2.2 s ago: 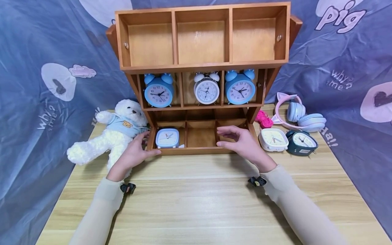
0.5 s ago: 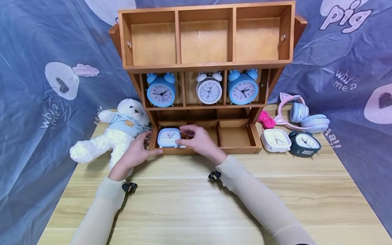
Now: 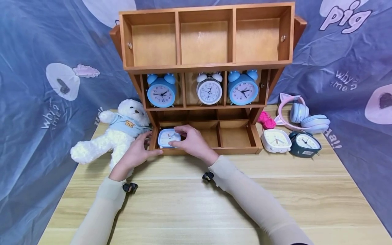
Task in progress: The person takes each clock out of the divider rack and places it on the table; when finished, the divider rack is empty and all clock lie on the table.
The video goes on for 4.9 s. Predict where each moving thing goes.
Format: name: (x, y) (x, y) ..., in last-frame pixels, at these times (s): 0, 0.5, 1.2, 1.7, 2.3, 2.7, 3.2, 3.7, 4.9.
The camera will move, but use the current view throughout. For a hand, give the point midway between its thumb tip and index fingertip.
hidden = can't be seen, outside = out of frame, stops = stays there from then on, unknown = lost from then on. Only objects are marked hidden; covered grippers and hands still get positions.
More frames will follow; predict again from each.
right hand: (175, 136) (169, 136) (167, 135) (167, 137) (166, 138) (166, 137) (165, 134) (164, 133) (165, 143)

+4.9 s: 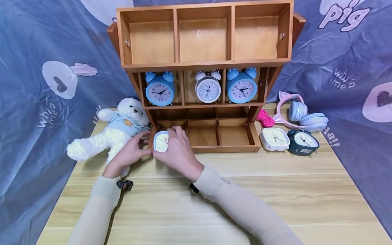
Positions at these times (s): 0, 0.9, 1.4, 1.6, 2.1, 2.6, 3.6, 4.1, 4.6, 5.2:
light blue square alarm clock: (165, 142) (168, 157) (167, 164) stops
right hand: (164, 142) (166, 157) (165, 165) (165, 167) (163, 168) (165, 165) (180, 149) (193, 137) (216, 119) (245, 99)

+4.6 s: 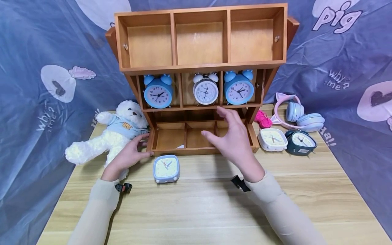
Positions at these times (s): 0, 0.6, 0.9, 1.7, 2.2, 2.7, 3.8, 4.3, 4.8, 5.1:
blue twin-bell alarm clock: (239, 91) (239, 91) (239, 91) (239, 90) (238, 90) (239, 89) (244, 90) (244, 95) (243, 103) (243, 108)
right hand: (213, 120) (242, 100) (247, 94) (244, 89) (243, 89) (243, 88) (249, 87) (249, 93) (248, 102) (249, 108)

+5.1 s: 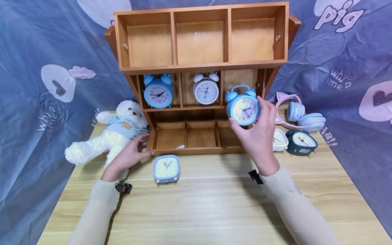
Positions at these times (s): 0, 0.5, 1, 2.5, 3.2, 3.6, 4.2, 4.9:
blue twin-bell alarm clock: (243, 108) (238, 119) (231, 129) (210, 160) (204, 169) (203, 169) stops
right hand: (249, 108) (244, 119) (237, 130) (214, 161) (207, 170) (207, 170) stops

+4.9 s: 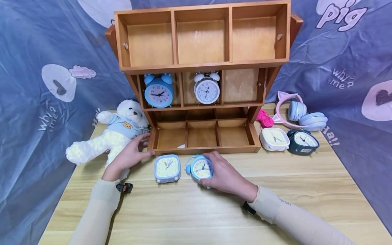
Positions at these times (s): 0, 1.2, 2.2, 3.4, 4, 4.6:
right hand: (204, 169) (205, 167) (211, 146) (218, 105) (214, 94) (210, 88)

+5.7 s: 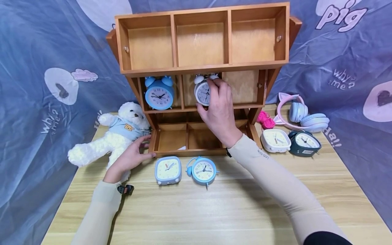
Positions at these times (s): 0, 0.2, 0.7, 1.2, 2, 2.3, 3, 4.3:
white twin-bell alarm clock: (207, 92) (207, 92) (207, 92) (208, 92) (209, 93) (210, 95) (215, 99) (224, 117)
right hand: (206, 90) (207, 90) (208, 90) (208, 89) (210, 91) (210, 93) (215, 98) (225, 117)

